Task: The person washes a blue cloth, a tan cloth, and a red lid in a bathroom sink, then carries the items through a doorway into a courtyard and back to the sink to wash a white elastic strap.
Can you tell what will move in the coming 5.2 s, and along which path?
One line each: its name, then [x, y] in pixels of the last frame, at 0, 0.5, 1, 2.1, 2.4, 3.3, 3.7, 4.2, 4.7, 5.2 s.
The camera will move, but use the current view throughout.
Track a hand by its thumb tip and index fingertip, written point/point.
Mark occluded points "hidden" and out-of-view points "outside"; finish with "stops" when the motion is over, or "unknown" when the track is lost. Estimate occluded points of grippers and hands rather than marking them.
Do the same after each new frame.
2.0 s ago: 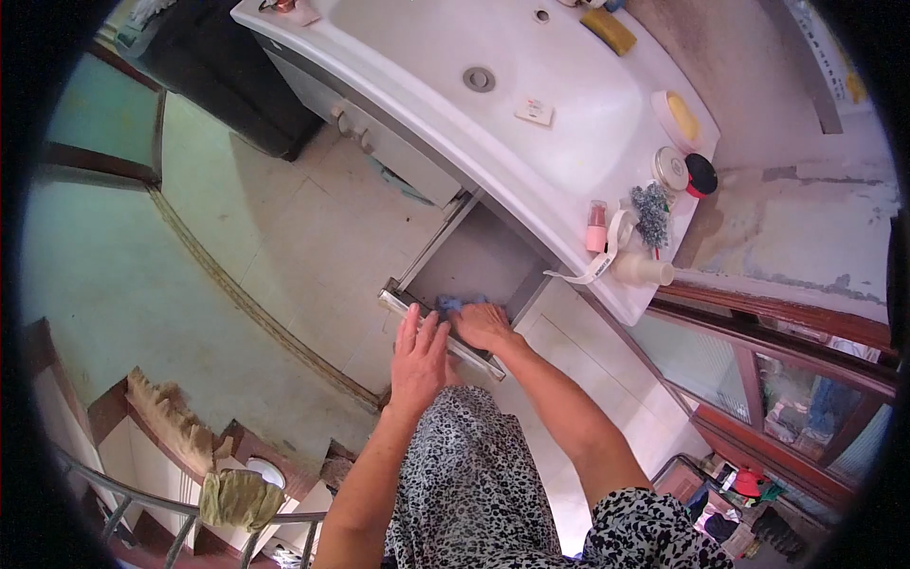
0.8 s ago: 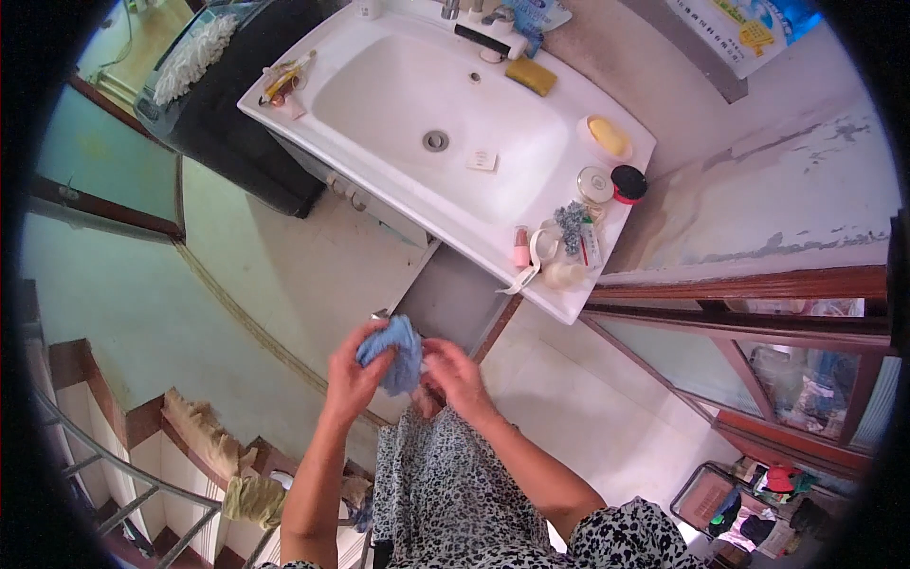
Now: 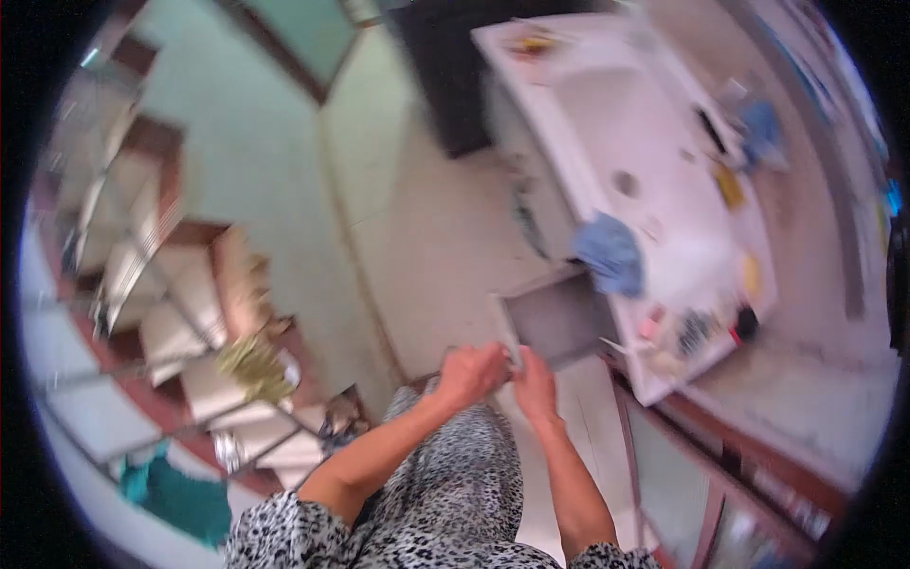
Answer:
tan cloth: [245, 282] [245, 282] [245, 282] [247, 292] [263, 327] [569, 327] [581, 302] [575, 313] [539, 320] [580, 317]
left hand: [495, 359]/[494, 355] [400, 424]/[402, 424] [365, 449]/[369, 452] [271, 328]/[263, 318] [262, 340]/[251, 333] [518, 359]/[526, 348] [524, 362]/[534, 349] [518, 363]/[529, 347] [515, 361]/[529, 334] [517, 360]/[528, 335]
right hand: [513, 371]/[516, 351] [452, 369]/[450, 363] [435, 419]/[435, 414] [456, 414]/[457, 409] [449, 403]/[446, 397] [532, 340]/[540, 315] [551, 307]/[565, 297] [565, 331]/[584, 316] [517, 334]/[519, 327] [561, 344]/[569, 342]

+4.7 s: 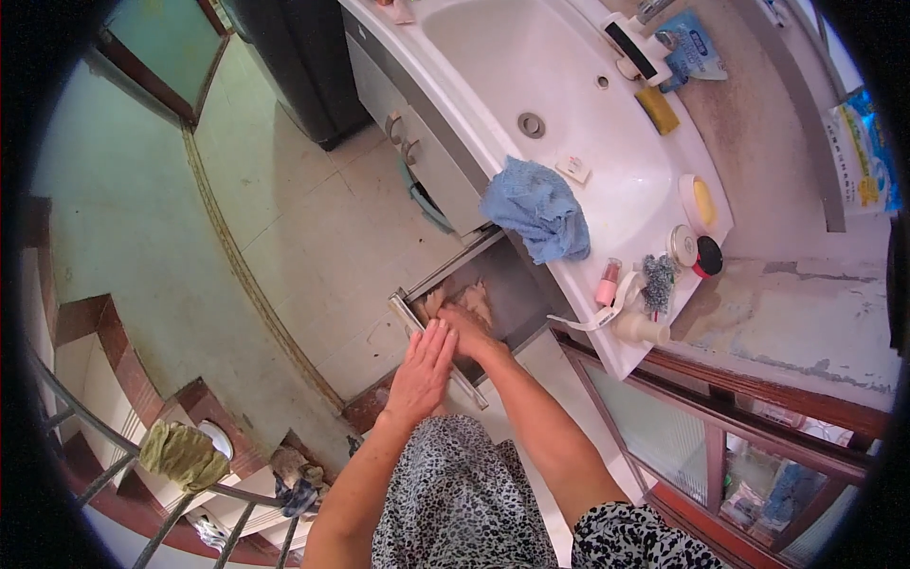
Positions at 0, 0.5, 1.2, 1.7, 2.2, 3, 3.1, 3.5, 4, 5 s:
tan cloth: [462, 306] [511, 290] [466, 314] [421, 349] [327, 425] [148, 399] [152, 378] [140, 407] stops
small beige bottle: [640, 329] [640, 329] [640, 329] [640, 329] [640, 329] [640, 329] [640, 329] [640, 329] [631, 322] [600, 362]
left hand: [446, 364]/[455, 329] [449, 362]/[453, 331] [446, 362]/[451, 327] [362, 392]/[328, 340] [323, 413]/[317, 392] [154, 389]/[135, 383] [154, 374]/[135, 371] [210, 378]/[214, 380] [449, 358]/[455, 355] [523, 332]/[524, 308]
right hand: [440, 327]/[440, 317] [495, 326]/[504, 320] [440, 292]/[425, 303] [462, 315]/[433, 308] [377, 335]/[361, 330] [396, 403]/[390, 404] [407, 404]/[400, 405] [450, 394]/[434, 392] [610, 336]/[635, 330] [577, 374]/[598, 344]

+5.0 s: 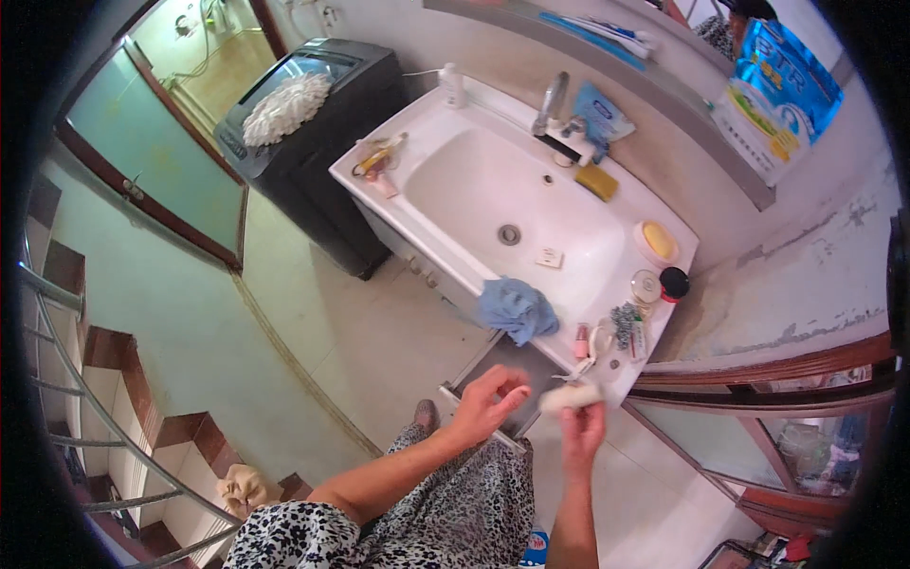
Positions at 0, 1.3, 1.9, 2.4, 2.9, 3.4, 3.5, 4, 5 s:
small beige bottle: [572, 397] [496, 257] [527, 177] [543, 180] [534, 179] [531, 176] [530, 176] [527, 173] [522, 178]
chrome faucet lever: [574, 128] [574, 128] [584, 136] [595, 133] stops
left hand: [520, 390]/[520, 375] [491, 229]/[512, 249] [527, 169]/[547, 183] [556, 197]/[552, 189] [527, 211]/[531, 173] [545, 175]/[549, 192] [535, 170]/[541, 189] [528, 167]/[535, 165] [536, 161]/[542, 189]
right hand: [566, 409]/[582, 385] [557, 285]/[554, 277] [577, 153]/[589, 154] [566, 182]/[555, 189] [542, 178]/[534, 183] [541, 184]/[550, 184] [540, 180]/[554, 181] [544, 170]/[550, 173] [543, 165]/[532, 166]

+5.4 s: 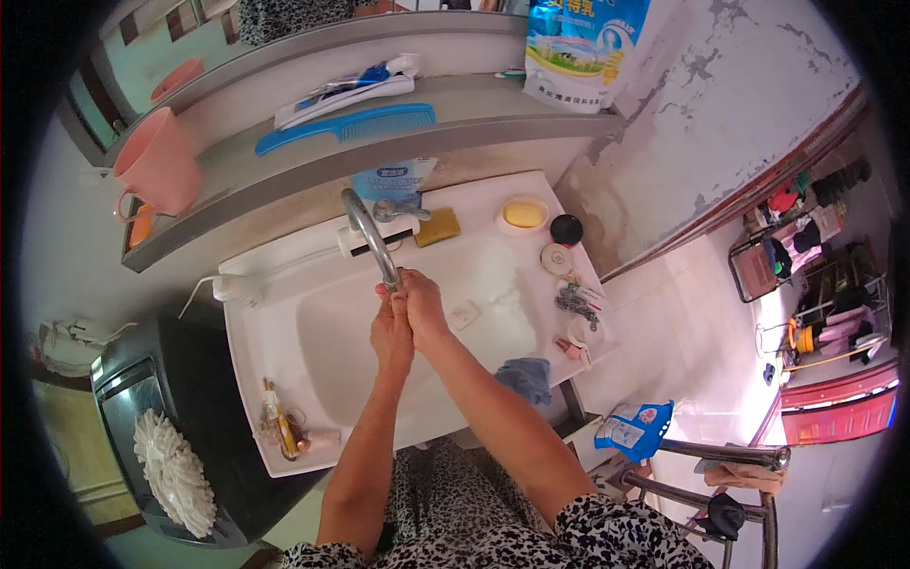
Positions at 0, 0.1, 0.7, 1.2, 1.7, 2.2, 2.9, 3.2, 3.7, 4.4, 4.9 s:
small beige bottle: [400, 306] [400, 306] [401, 304] [392, 304] [371, 316] [350, 329] [243, 348] [239, 346] [259, 349] stops
small pink bottle: [569, 349] [569, 349] [569, 349] [569, 349] [569, 349] [569, 349] [569, 349] [564, 342] [565, 331] [380, 300] [422, 303]
left hand: [394, 293]/[400, 290] [393, 291]/[401, 299] [407, 304]/[392, 284] [399, 290]/[400, 295] [400, 287]/[421, 299] [331, 309]/[348, 311] [259, 341]/[249, 338] [253, 340]/[239, 336] [389, 288]/[401, 293] [375, 292]/[379, 280] [416, 284]/[428, 291]
right hand: [402, 275]/[386, 278] [402, 278]/[384, 282] [413, 293]/[394, 304] [417, 305]/[415, 311] [413, 282]/[399, 302] [386, 290]/[373, 293] [510, 324]/[506, 318] [565, 354]/[563, 343] [558, 335]/[565, 323] [386, 292]/[383, 276] [433, 272]/[413, 271]

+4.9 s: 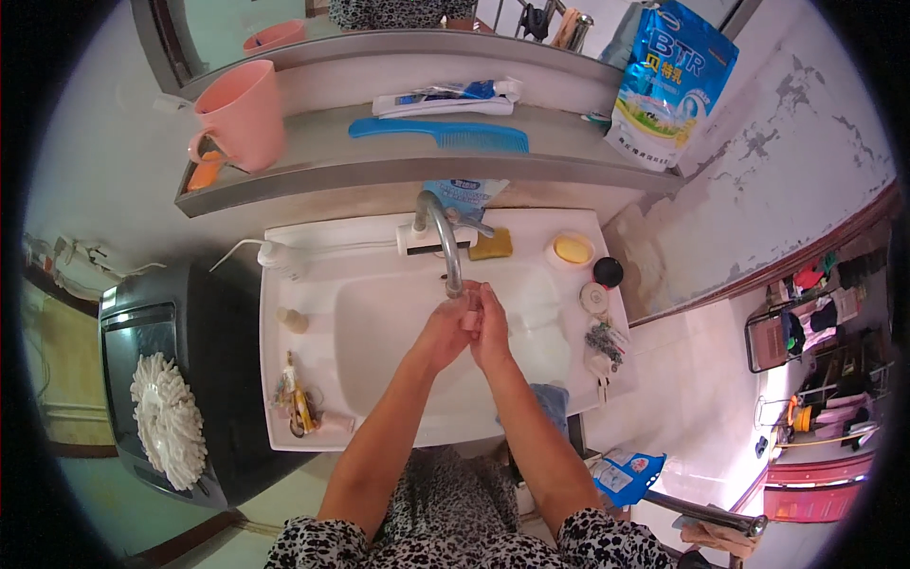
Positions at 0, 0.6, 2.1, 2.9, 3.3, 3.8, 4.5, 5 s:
small pink bottle: [471, 313] hidden [440, 303] hidden hidden [301, 348] [337, 329] [329, 330]
round red and black container: [607, 272] [607, 272] [607, 272] [608, 268] [602, 272] [549, 273] [424, 308] [417, 315]
left hand: [466, 294]/[476, 303] [444, 287]/[454, 290] [444, 285]/[448, 307] [433, 294]/[439, 294] [382, 314]/[377, 303] [310, 348]/[294, 338] [334, 343]/[325, 331] [333, 348]/[324, 345]
right hand: [485, 286]/[465, 281] [459, 298]/[448, 289] [570, 309]/[604, 292] [580, 295]/[603, 269] [595, 284]/[607, 253] [535, 287]/[552, 254] [431, 284]/[426, 297] [429, 286]/[419, 306]

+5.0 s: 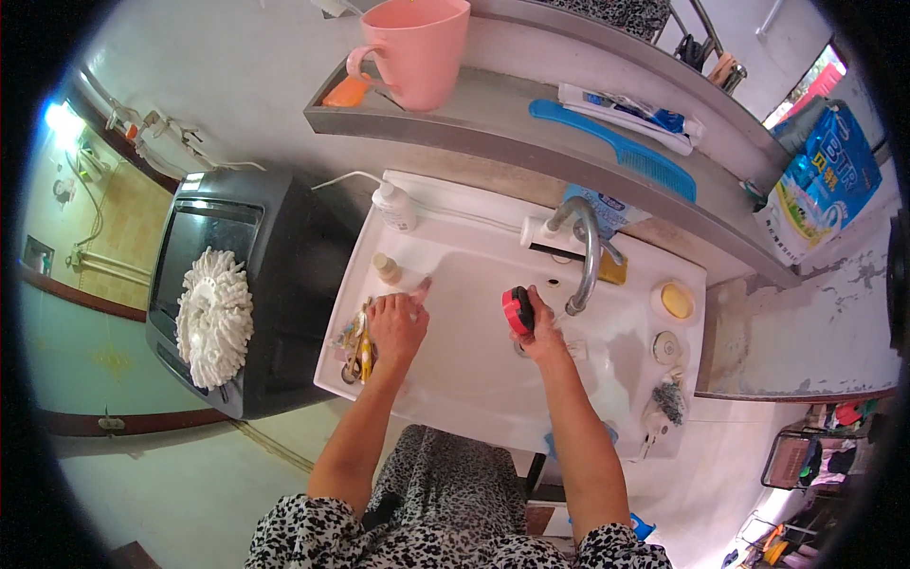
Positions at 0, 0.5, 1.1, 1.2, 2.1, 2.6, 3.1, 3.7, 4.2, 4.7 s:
small pink bottle: [421, 290] [409, 311] [374, 290] stops
round red and black container: [519, 312] [539, 313] [526, 314] [529, 314] [540, 324] [547, 330] [542, 333] hidden hidden [537, 340]
left hand: [416, 308]/[409, 302] [408, 320]/[400, 313] [385, 299]/[373, 296] [438, 311]/[425, 296] [542, 299]/[546, 301] [540, 325]/[532, 310] [541, 312]/[545, 302] [547, 311]/[550, 305] [543, 307]/[540, 304] [534, 313]/[532, 321]
right hand: [534, 285]/[517, 299] [554, 293]/[540, 297] [551, 299]/[534, 293] [553, 299]/[537, 292] [563, 315]/[544, 302] [572, 312]/[545, 303] [556, 308]/[549, 306] [556, 301]/[544, 286] [546, 295]/[548, 281] [562, 307]/[537, 314]

